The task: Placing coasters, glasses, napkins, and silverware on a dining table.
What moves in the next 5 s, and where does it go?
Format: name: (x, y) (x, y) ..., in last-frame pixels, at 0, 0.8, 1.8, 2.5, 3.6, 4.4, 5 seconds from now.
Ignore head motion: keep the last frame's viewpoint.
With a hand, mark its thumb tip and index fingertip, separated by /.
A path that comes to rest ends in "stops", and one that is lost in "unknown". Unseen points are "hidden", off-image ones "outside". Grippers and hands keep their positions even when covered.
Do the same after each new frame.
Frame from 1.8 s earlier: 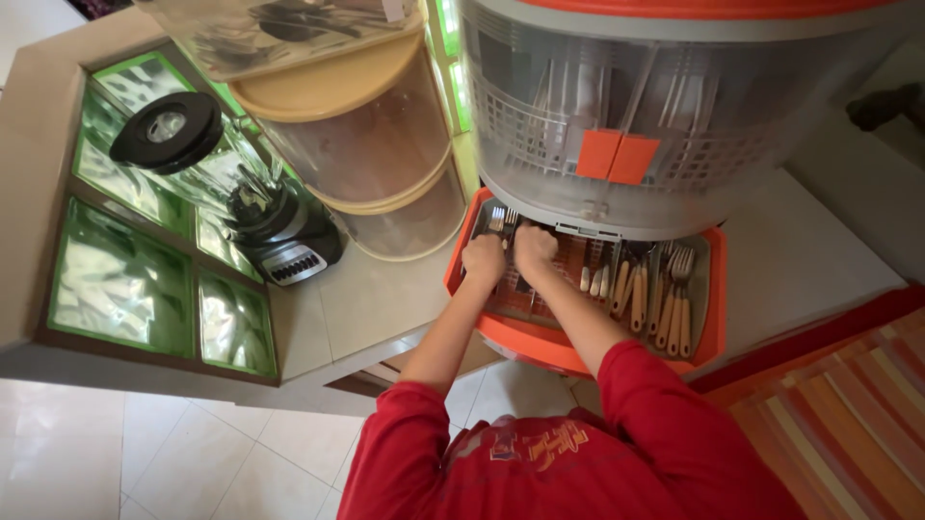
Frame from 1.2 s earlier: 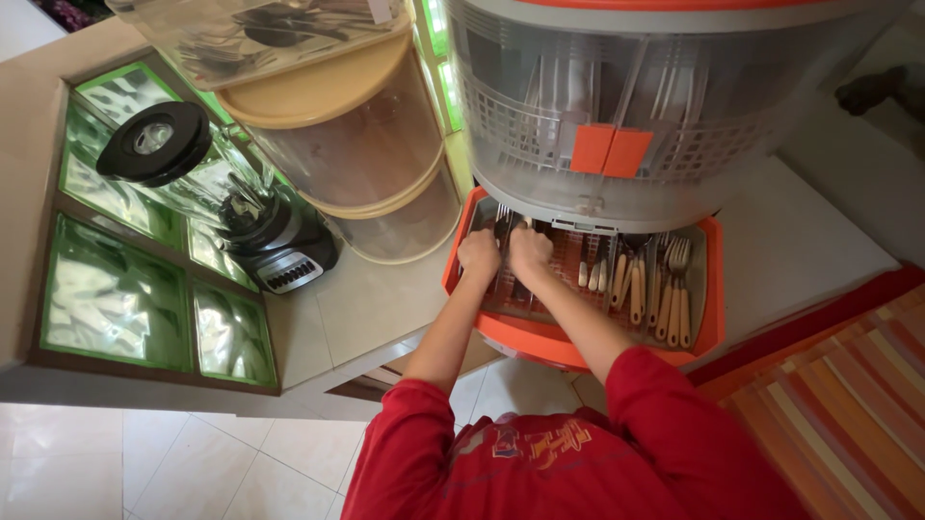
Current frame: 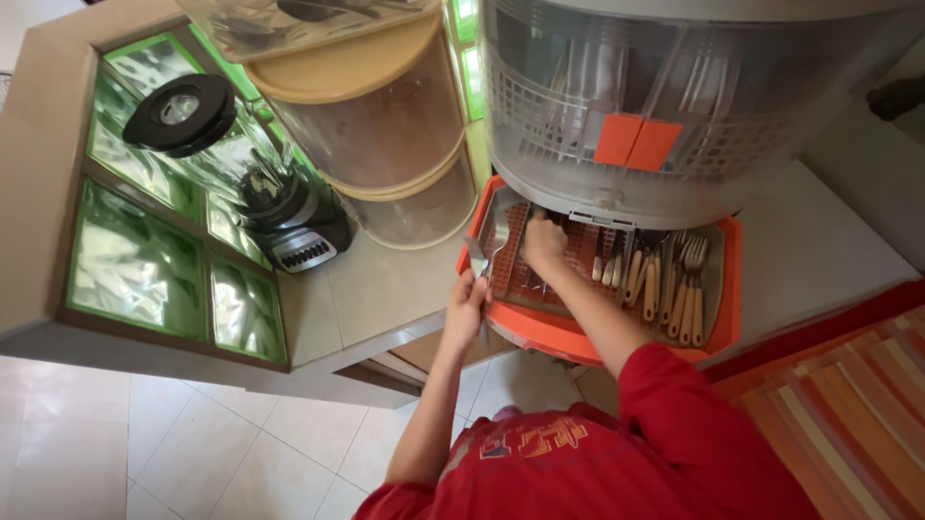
metal fork: (478, 274) (481, 305) (515, 351) (516, 292) (503, 315) (279, 383) (98, 483)
metal spoon: hidden hidden (561, 296) (647, 330) (629, 276) (296, 355) (79, 474)
left hand: (484, 279)/(487, 289) (478, 311)/(488, 326) (506, 355)/(518, 364) (517, 300)/(530, 303) (501, 312)/(510, 318) (277, 384)/(268, 363) (86, 475)/(87, 461)
right hand: (525, 247)/(541, 220) (527, 240)/(542, 218) (563, 292)/(559, 271) (654, 337)/(639, 308) (625, 283)/(621, 262) (301, 372)/(282, 348) (93, 465)/(66, 477)

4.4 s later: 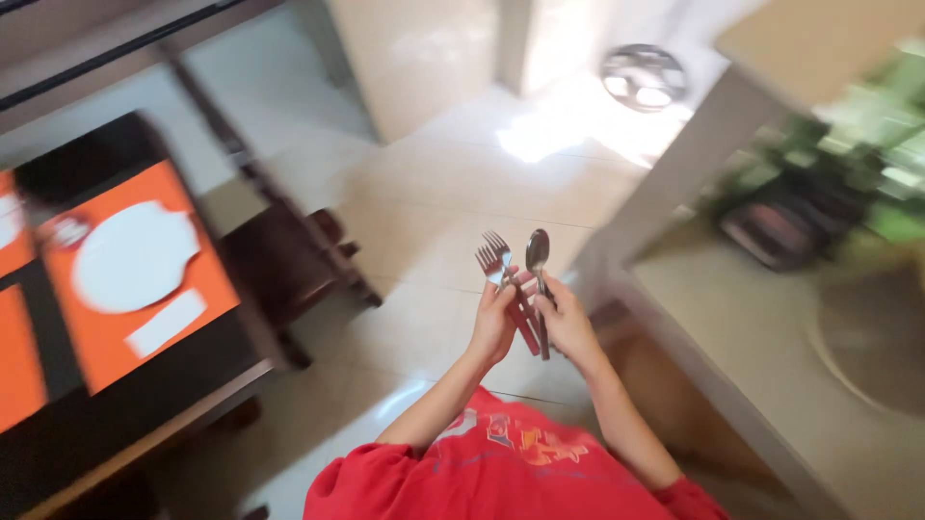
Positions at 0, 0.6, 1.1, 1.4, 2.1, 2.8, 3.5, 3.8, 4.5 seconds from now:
metal fork: (507, 289) (355, 229) (219, 245) (165, 277) (124, 298) (145, 346) (90, 332) (77, 328) (131, 358)
metal spoon: (541, 286) (357, 215) (214, 236) (161, 267) (119, 295) (140, 343) (84, 326) (69, 324) (126, 357)
metal spoon: hidden hidden hidden hidden (77, 226) (86, 208) (76, 185) stops
left hand: (508, 289)/(512, 270) (358, 219)/(360, 211) (207, 238)/(219, 227) (146, 268)/(152, 261) (95, 301)/(108, 293) (117, 346)/(130, 344) (69, 332)/(69, 323) (55, 340)/(54, 317) (106, 364)/(113, 361)
right hand: (535, 299)/(535, 273) (373, 219)/(355, 210) (237, 209)/(211, 203) (172, 235)/(164, 232) (107, 216)/(105, 217) (108, 210)/(102, 207) (69, 306)/(71, 302) (87, 311)/(75, 312) (129, 297)/(107, 307)

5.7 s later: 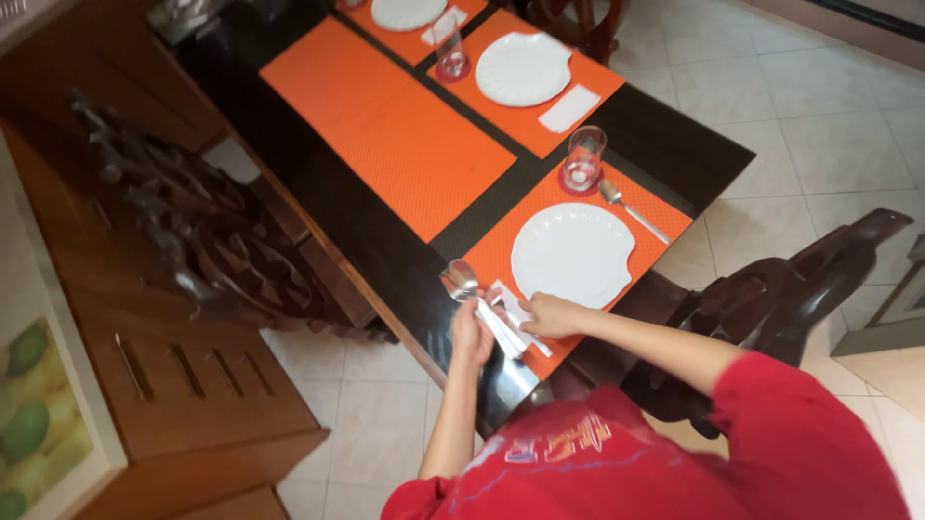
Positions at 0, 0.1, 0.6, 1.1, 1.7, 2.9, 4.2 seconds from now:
metal fork: (480, 308) (498, 306) (667, 283) (832, 234) (864, 114) outside (539, 56)
metal spoon: (483, 303) (501, 301) (679, 272) (855, 224) (886, 97) outside (529, 53)
metal fork: (517, 319) (527, 326) (471, 264) stops
left hand: (475, 297)/(484, 292) (494, 295)/(501, 287) (684, 265)/(687, 253) (866, 229)/(863, 222) (903, 110)/(894, 97) outside (524, 50)/(513, 53)
right hand: (524, 328)/(522, 308) (528, 321)/(519, 312) (705, 305)/(699, 253) (878, 261)/(881, 225) (900, 128)/(883, 135) outside outside

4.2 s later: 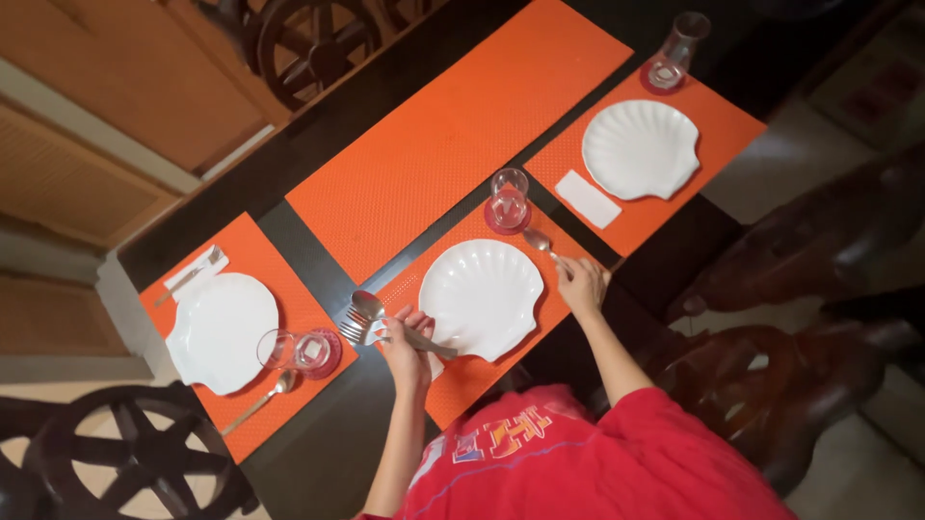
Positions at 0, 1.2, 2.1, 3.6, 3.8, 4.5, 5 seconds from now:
metal fork: (390, 338) (389, 363) (448, 326) (533, 305) (619, 314) (780, 333) (754, 231)
metal spoon: (396, 326) (388, 354) (446, 322) (547, 305) (649, 319) (872, 350) (837, 218)
metal fork: hidden hidden (414, 365) (415, 345) stops
left hand: (388, 318)/(408, 308) (382, 353)/(401, 332) (407, 363)/(401, 367) (450, 324)/(433, 323) (605, 333)/(610, 321) (791, 330)/(801, 330) (777, 233)/(776, 224)
right hand: (558, 265)/(560, 257) (401, 365)/(401, 366) (452, 336)/(454, 335) (552, 323)/(552, 325) (638, 338)/(633, 335) (814, 377)/(796, 365) (798, 261)/(787, 258)

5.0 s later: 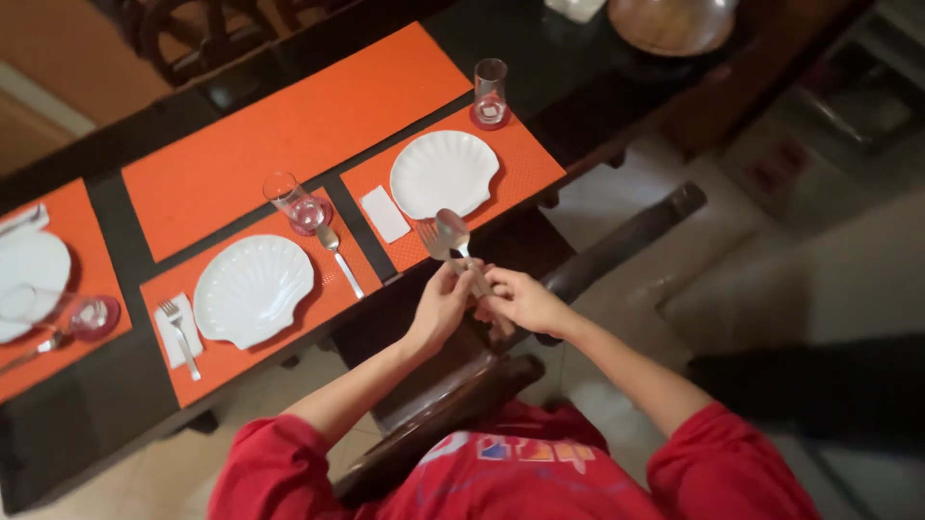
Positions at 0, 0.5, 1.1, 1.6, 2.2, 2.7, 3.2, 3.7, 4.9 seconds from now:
metal fork: (454, 266) (542, 186) (456, 206) (466, 185) (511, 162) (430, 210) (434, 200) (406, 196) (402, 205)
metal spoon: (468, 260) (541, 183) (517, 170) (516, 168) (516, 158) (518, 145) stops
left hand: (469, 270)/(479, 263) (533, 188)/(536, 186) (451, 207)/(456, 217) (469, 190)/(471, 201) (521, 177)/(514, 179) (446, 215)/(430, 220) (453, 214)/(438, 216) (402, 202)/(409, 208) (385, 251)/(378, 254)
right hand: (483, 299)/(478, 295) (547, 219)/(541, 213) (518, 193)/(520, 186) (515, 175)/(521, 165) (509, 164)/(514, 156) (484, 173)/(489, 166) (492, 168)/(495, 164) (426, 224)/(423, 225) (521, 159)/(529, 146)

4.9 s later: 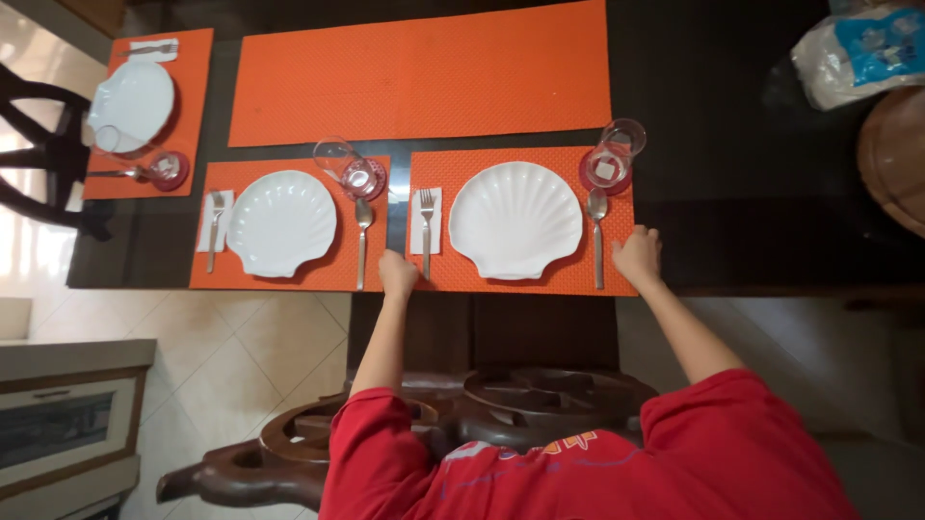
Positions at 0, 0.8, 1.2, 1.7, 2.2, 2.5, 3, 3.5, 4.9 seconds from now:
clear drinking glass: (616, 153) (616, 153) (617, 160) (642, 158) (639, 153) (637, 152) (631, 158) (585, 137) (585, 137)
left hand: (408, 260)/(401, 258) (413, 259)/(397, 259) (447, 260)/(415, 252) (590, 171)/(580, 172) (591, 176)/(582, 174) (600, 181)/(591, 175) (587, 180)/(578, 171) (451, 249)/(451, 249) (188, 253)/(192, 249)
right hand: (615, 240)/(636, 230) (616, 232)/(629, 233) (598, 194)/(644, 150) (612, 168)/(647, 142) (611, 170)/(650, 139) (610, 169)/(648, 139) (614, 176)/(673, 137) (489, 246)/(497, 253) (344, 248)/(351, 250)

